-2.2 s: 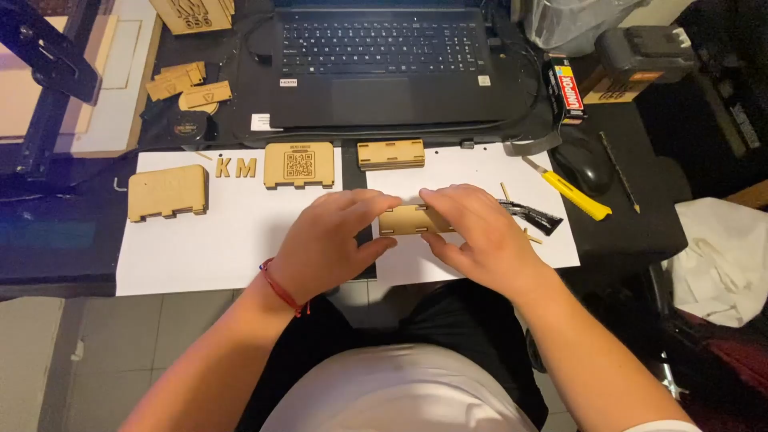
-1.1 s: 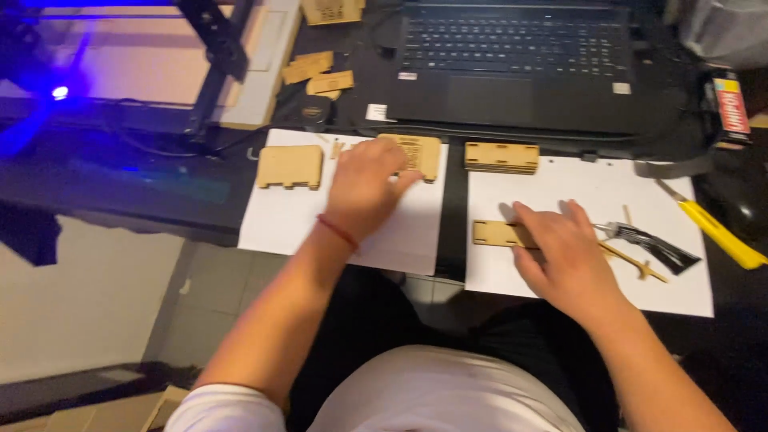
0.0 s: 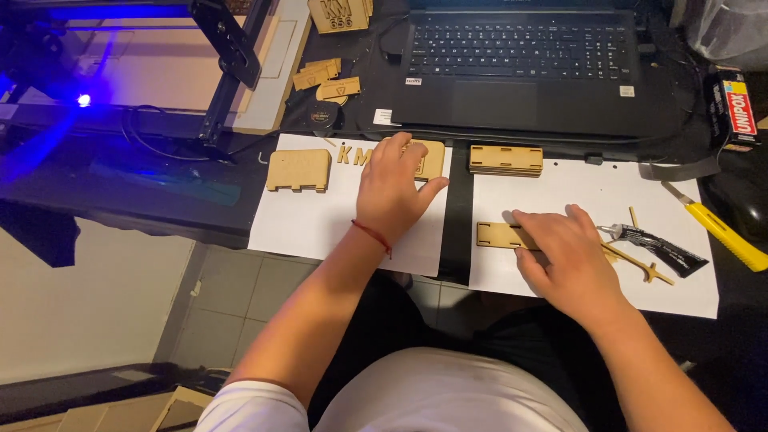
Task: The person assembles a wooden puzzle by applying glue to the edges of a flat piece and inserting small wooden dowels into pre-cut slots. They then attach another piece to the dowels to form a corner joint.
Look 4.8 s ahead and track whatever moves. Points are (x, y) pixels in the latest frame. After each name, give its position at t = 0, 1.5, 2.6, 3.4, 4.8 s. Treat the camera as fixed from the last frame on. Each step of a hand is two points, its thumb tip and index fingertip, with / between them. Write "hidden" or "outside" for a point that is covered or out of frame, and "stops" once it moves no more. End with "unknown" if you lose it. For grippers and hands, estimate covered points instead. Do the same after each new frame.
slotted wooden base strip: (511, 236) (508, 213) (522, 212) stops
rounded wooden panel with tabs: (419, 158) (422, 158) (460, 189) (551, 230) (606, 246)
left hand: (441, 181)/(424, 153) (439, 180)/(426, 144) (421, 177)/(453, 163) (535, 208)/(533, 204) (488, 218)/(493, 194)
right hand: (518, 252)/(514, 217) (517, 228)/(510, 192) (498, 230)/(499, 189) (590, 238)/(584, 221) (638, 271)/(638, 254)

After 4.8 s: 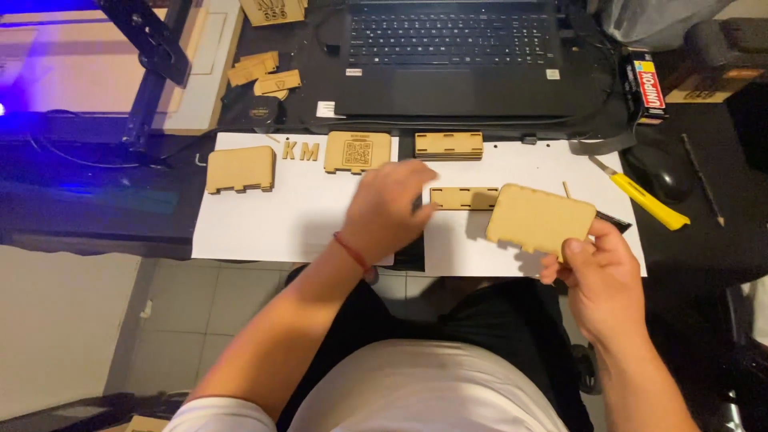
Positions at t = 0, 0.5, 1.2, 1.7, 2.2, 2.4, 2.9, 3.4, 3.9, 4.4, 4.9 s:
rounded wooden panel with tabs: (540, 220) (515, 236) (503, 238) (489, 237) (452, 237) (456, 247) (437, 228) (450, 244) (473, 254) (479, 261) (476, 262)
black glue tube: (612, 222) (612, 222) (612, 222) (612, 222) (599, 213) (580, 212) (613, 200) (615, 289) (638, 264) (622, 242) (596, 255)
left hand: (433, 203)/(435, 179) (334, 176)/(325, 155) (339, 170)/(323, 148) (473, 227)/(481, 221) (458, 238)/(457, 244) (442, 235)/(458, 226) (447, 233)/(453, 224) (463, 247)/(463, 242) (476, 262)/(488, 250) (481, 270)/(489, 266) (475, 271)/(475, 279)
right hand: (569, 240)/(569, 225) (545, 253)/(542, 236) (535, 255)/(532, 234) (525, 243)/(515, 229) (594, 216)/(596, 194) (579, 218)/(578, 197) (610, 211)/(623, 176) (625, 337)/(617, 279) (671, 299)/(643, 262) (636, 252)/(618, 240) (557, 249)/(574, 246)

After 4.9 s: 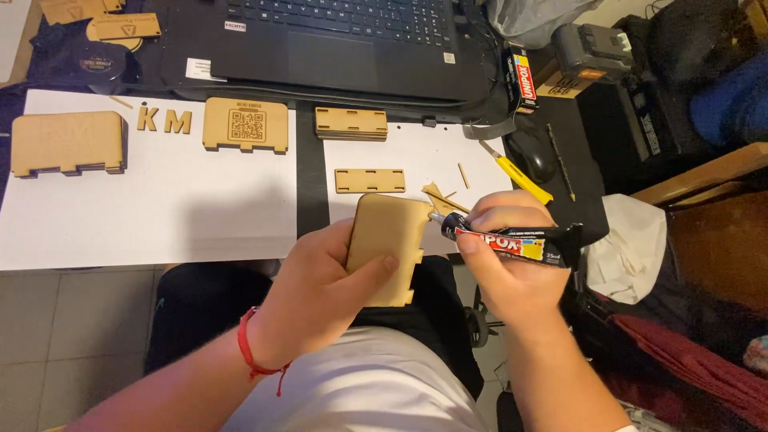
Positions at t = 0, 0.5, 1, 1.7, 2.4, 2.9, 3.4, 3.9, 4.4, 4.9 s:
rounded wooden panel with tabs: (386, 250) (388, 252) (389, 256) (390, 257) (386, 250) (386, 224) (376, 213) (395, 213) (384, 213) (360, 212)
black glue tube: (510, 241) (515, 230) (519, 242) (514, 245) (543, 222) (527, 198) (512, 202) (512, 216) (505, 186) (474, 189)
left hand: (386, 259)/(386, 267) (388, 261)/(382, 274) (393, 264)/(391, 267) (389, 265)/(388, 272) (392, 259)/(402, 251) (397, 228)/(396, 226) (391, 213)/(388, 216) (409, 211)/(405, 214) (396, 211)/(394, 219) (371, 213)/(368, 217)
right hand: (463, 232)/(477, 228) (482, 225)/(487, 222) (476, 235)/(486, 233) (467, 241)/(478, 240) (509, 221)/(513, 215) (566, 197)/(537, 189) (528, 209)/(530, 209) (504, 239)/(508, 213) (499, 200)/(503, 186) (487, 196)/(468, 175)

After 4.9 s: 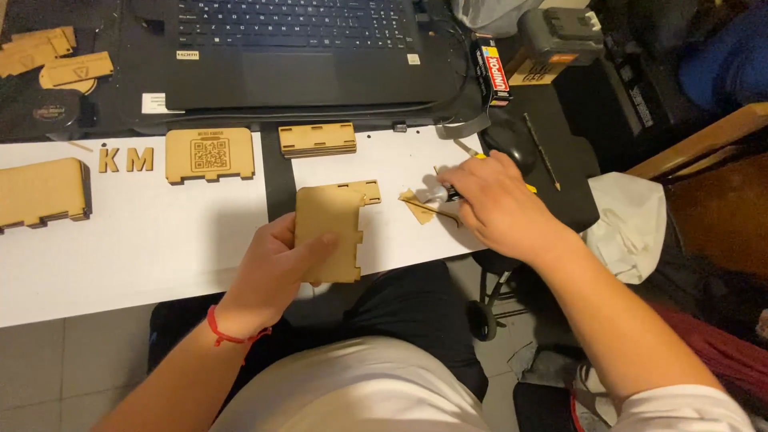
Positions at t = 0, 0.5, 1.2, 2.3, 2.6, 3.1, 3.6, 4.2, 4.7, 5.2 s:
rounded wooden panel with tabs: (328, 234) (307, 246) (311, 252) (313, 253) (316, 252) (379, 268) (427, 253) (425, 244) (430, 241) (422, 235)
black glue tube: (449, 193) (431, 189) (447, 178) stops
long cross-shaped wooden stick: (431, 209) (431, 209) (429, 209) (467, 184) (453, 169) stops
short thin wooden stick: (428, 203) (428, 203) (428, 203) (428, 203) (436, 218) (435, 215) (432, 210) (433, 202) (435, 194) (428, 178)
left hand: (338, 234)/(338, 237) (321, 237)/(323, 247) (324, 246)/(325, 254) (328, 248)/(331, 256) (328, 247)/(333, 254) (381, 273)/(385, 263) (425, 262)/(424, 231) (427, 253)/(424, 228) (429, 251)/(427, 229) (418, 244)/(418, 227)
right hand: (463, 199)/(442, 180) (446, 196)/(426, 175) (449, 216)/(443, 200) (472, 193)/(469, 184) (446, 222)/(441, 215) (448, 216)/(447, 214) (445, 210)/(447, 207) (448, 202)/(450, 202) (452, 191)/(450, 198) (446, 176)/(441, 187)

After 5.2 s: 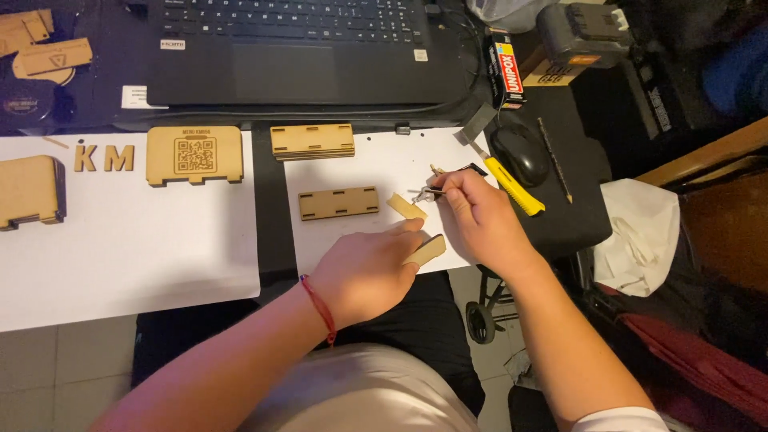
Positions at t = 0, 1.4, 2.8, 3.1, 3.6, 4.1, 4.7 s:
rounded wooden panel with tabs: (422, 252) (411, 153) (347, 196) (342, 199) (343, 212) (343, 220) (335, 223)
short thin wooden stick: (432, 191) (419, 219) (423, 221) (420, 218) (435, 208) (427, 223) (419, 219)
left hand: (418, 264)/(419, 241) (411, 151)/(419, 155) (353, 196)/(350, 187) (346, 200)/(344, 189) (346, 208)/(344, 207) (345, 216)/(344, 215) (338, 220)/(337, 214)
right hand: (451, 187)/(445, 198) (438, 238)/(429, 238) (440, 236)/(433, 235) (436, 233)/(428, 232) (452, 225)/(445, 219) (444, 238)/(440, 234) (435, 232)/(428, 230)

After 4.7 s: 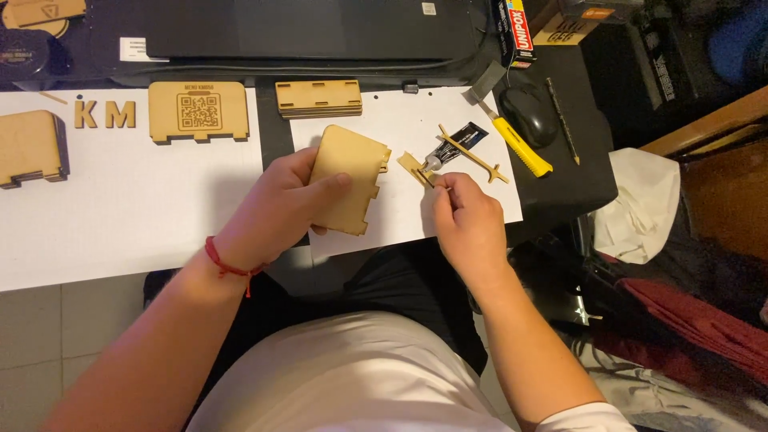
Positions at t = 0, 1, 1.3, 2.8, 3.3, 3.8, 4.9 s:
rounded wooden panel with tabs: (346, 179) (376, 186) (370, 184) (342, 191) (344, 190) (362, 189) (384, 198)
short thin wooden stick: (427, 179) (504, 101) (492, 120) (423, 167) (425, 164) (455, 140) (441, 173)
left hand: (349, 173)/(347, 171) (378, 183)/(381, 163) (369, 181)/(369, 159) (340, 188)/(340, 162) (341, 185)/(343, 161) (361, 183)/(360, 158) (380, 194)/(388, 175)
right hand: (445, 191)/(437, 190) (525, 120)/(513, 115) (508, 135)/(499, 131) (441, 159)/(430, 155) (438, 148)/(442, 157) (473, 125)/(470, 136) (457, 171)/(458, 156)

